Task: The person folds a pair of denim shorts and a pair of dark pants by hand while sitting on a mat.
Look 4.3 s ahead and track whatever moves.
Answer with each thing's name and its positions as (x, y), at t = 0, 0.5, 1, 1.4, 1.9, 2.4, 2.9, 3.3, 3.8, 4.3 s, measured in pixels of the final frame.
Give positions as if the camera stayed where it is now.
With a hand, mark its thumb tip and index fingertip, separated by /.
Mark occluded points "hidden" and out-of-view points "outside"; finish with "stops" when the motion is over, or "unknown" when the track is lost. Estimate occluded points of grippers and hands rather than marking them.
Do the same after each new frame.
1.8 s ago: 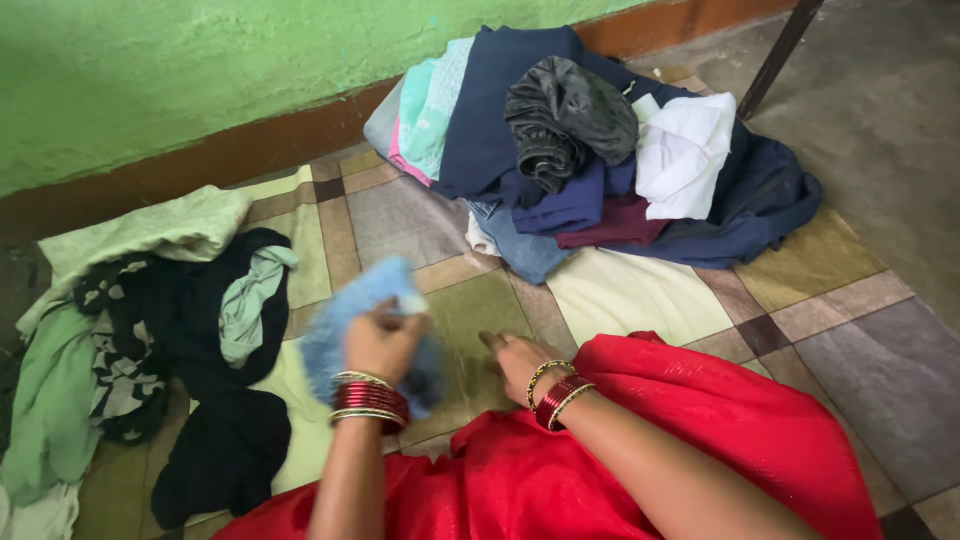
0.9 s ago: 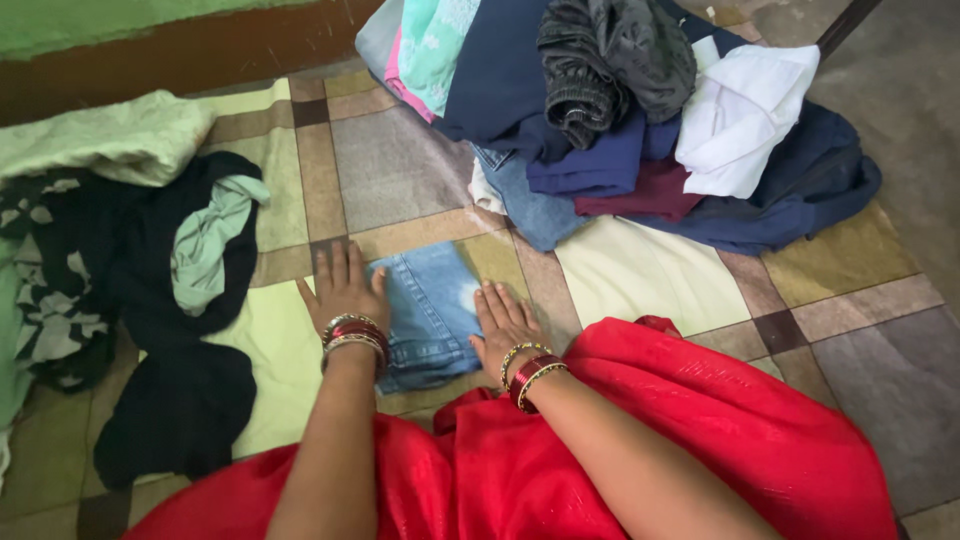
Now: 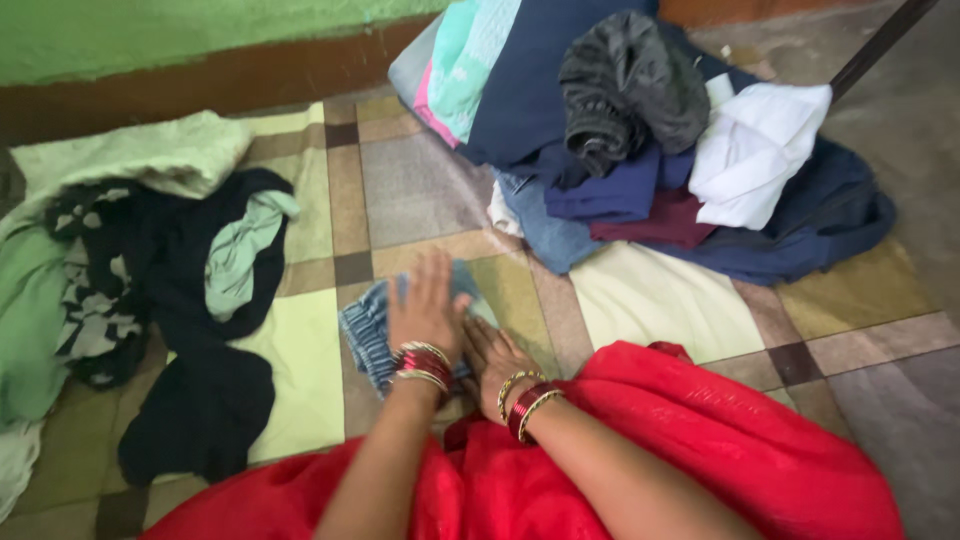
left hand: (465, 300)/(441, 257) (419, 297)/(385, 261) (399, 293)/(368, 257) (443, 305)/(434, 265) (493, 321)/(481, 282) (490, 316)/(472, 278) (481, 312)/(461, 275) (448, 308)/(422, 268) (425, 290)/(396, 256) (442, 305)/(417, 267)
right hand: (467, 377)/(463, 324) (461, 386)/(464, 330) (458, 401)/(464, 331) (460, 400)/(467, 328) (479, 396)/(475, 337) (484, 396)/(476, 335) (492, 401)/(477, 338) (465, 410)/(462, 340) (463, 402)/(468, 325) (460, 404)/(467, 324)

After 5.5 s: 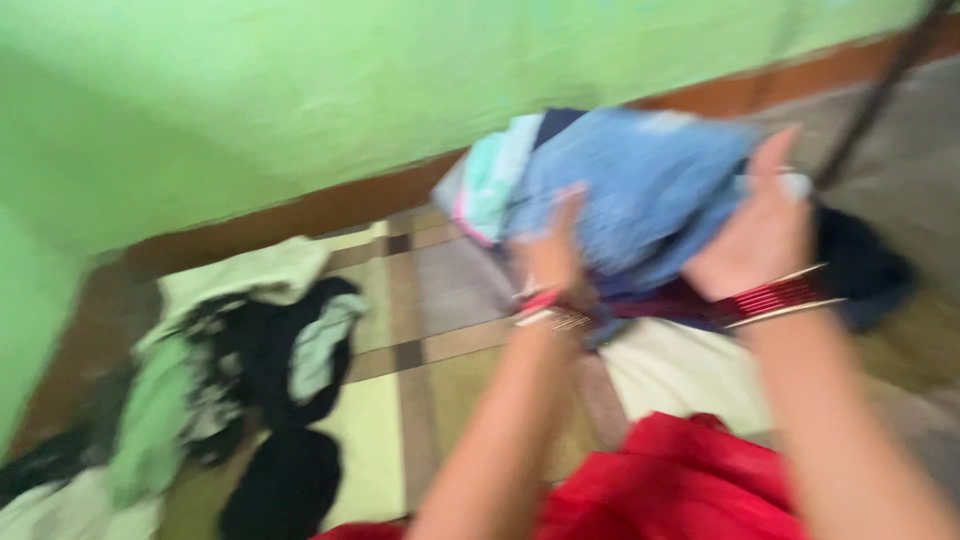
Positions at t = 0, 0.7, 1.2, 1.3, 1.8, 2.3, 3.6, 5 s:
light blue denim shorts: (638, 195) (694, 228) (672, 249) stops
dark navy pants: (278, 405) (269, 383) (304, 339) (491, 373) (528, 363) (505, 389) (518, 395) outside
pale gray-green garment: (321, 343) (321, 343) (286, 389) (318, 371) (435, 421) (446, 428) (181, 393) (181, 393)
left hand: (574, 218)/(541, 202) (293, 404)/(230, 429) (473, 353)/(473, 338) (606, 481)/(608, 441) (416, 413)/(372, 371) (423, 418)/(421, 395) (440, 373)/(439, 352) (170, 195)/(145, 161)
right hand: (786, 149)/(689, 147) (702, 200)/(710, 200) (537, 297)/(534, 309) (540, 334)/(535, 350) (582, 311)/(571, 324) (507, 472)/(475, 396) (517, 481)/(496, 448) (543, 31)/outside

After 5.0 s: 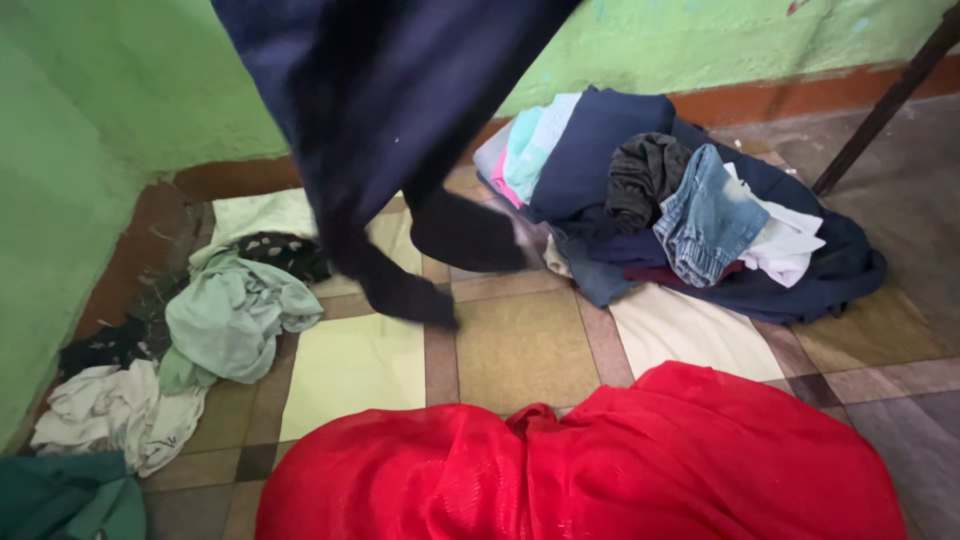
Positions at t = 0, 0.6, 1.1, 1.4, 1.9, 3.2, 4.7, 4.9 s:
dark navy pants: (398, 98) (500, 331) (482, 335) (482, 314) (469, 172) outside (524, 306) (523, 307)
left hand: (292, 115)/(279, 82) (402, 218)/(398, 202) (452, 256)/(458, 263) (424, 293)/(430, 309) (220, 137)/(195, 110) unknown
right hand: (643, 12)/outside (527, 266)/(536, 251) (524, 301)/(530, 288) (611, 200)/(593, 189) (686, 85)/(728, 47) outside (564, 412)/(556, 406) (580, 413)/(584, 413)

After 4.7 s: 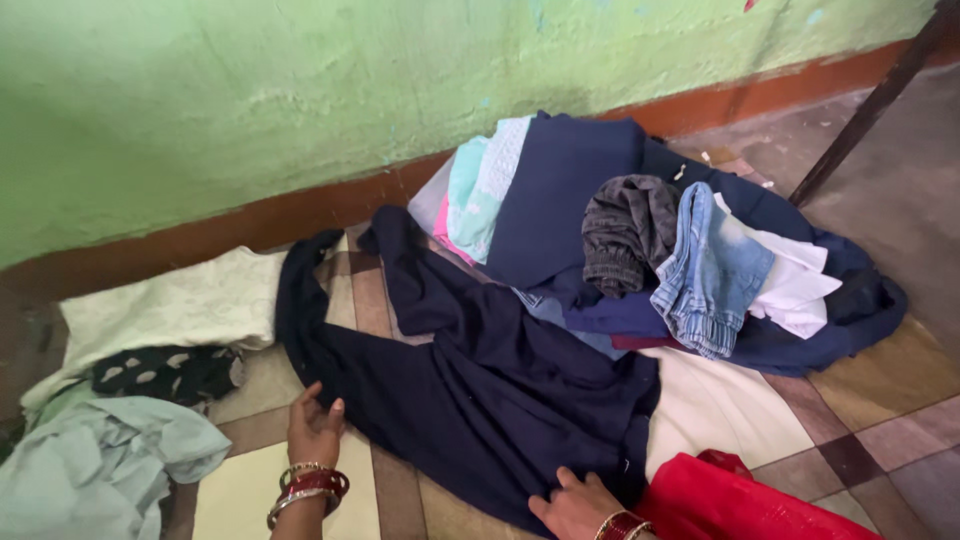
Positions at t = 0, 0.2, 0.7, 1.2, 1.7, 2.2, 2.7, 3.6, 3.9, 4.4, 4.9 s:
dark navy pants: (487, 382) (487, 387) (466, 407) (473, 413) (470, 431) (497, 432) (491, 429) (489, 428) (493, 417) (485, 422) (493, 416)
left hand: (340, 407)/(323, 389) (347, 399)/(328, 387) (332, 409)/(321, 384) (231, 446)/(185, 445) (155, 463)/(140, 465) (180, 484)/(139, 499) (436, 475)/(413, 434) (303, 453)/(246, 441) (509, 450)/(482, 404) (250, 467)/(235, 450) (280, 493)/(250, 463)
right hand: (556, 523)/(544, 509) (576, 525)/(579, 516) outside/(536, 439) (609, 505)/(569, 415) (563, 491)/(538, 406) (594, 420)/(595, 404) (534, 512)/(531, 398) (512, 501)/(521, 406) (514, 457)/(503, 404) (510, 469)/(513, 401) (518, 459)/(502, 408)

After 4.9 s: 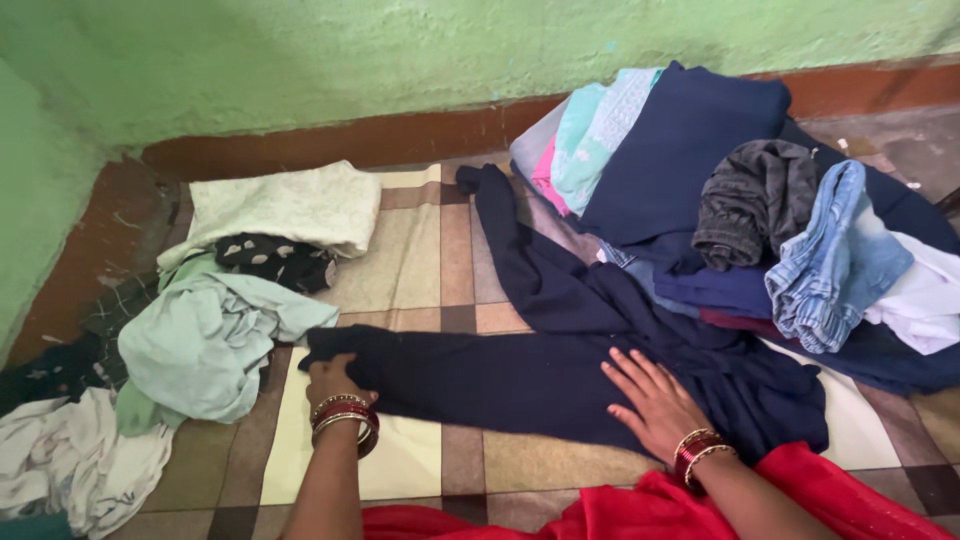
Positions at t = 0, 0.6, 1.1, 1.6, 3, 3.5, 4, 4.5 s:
dark navy pants: (585, 368) (578, 368) (573, 360) (579, 367) (556, 378) (541, 388) (547, 385) (547, 398)
left hand: (374, 396)/(351, 365) (297, 377)/(297, 380) (296, 362)/(273, 348) (507, 365)/(503, 363) (587, 402)/(569, 352) (559, 383)/(549, 341) (529, 377)/(486, 335) (563, 388)/(541, 348)
right hand: (608, 412)/(599, 360) (611, 407)/(597, 362) (609, 405)/(597, 360) (583, 415)/(581, 350) (607, 390)/(606, 366) (576, 430)/(574, 389) (597, 403)/(623, 338) (596, 401)/(624, 371)

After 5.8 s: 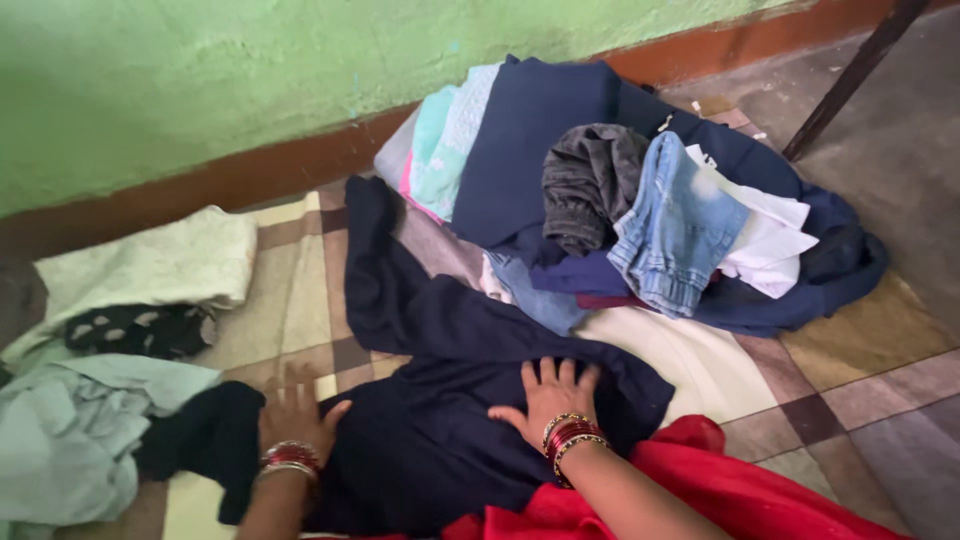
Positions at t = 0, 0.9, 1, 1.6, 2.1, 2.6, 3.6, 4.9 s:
dark navy pants: (458, 413) (404, 422) (416, 418) (430, 388) (440, 393) (435, 372) (423, 376) (431, 390)
left hand: (346, 402)/(307, 359) (342, 398)/(332, 370) (335, 368)/(326, 352) (312, 278)/(295, 254) (389, 371)/(380, 357) (487, 392)/(494, 363) (460, 374)/(449, 330) (421, 321)/(423, 304)
right hand: (500, 412)/(528, 364) (474, 412)/(491, 404) (482, 394)/(477, 375) (477, 360)/(491, 318) (499, 374)/(477, 343) (458, 452)/(435, 425) (489, 368)/(495, 321) (462, 409)/(471, 353)

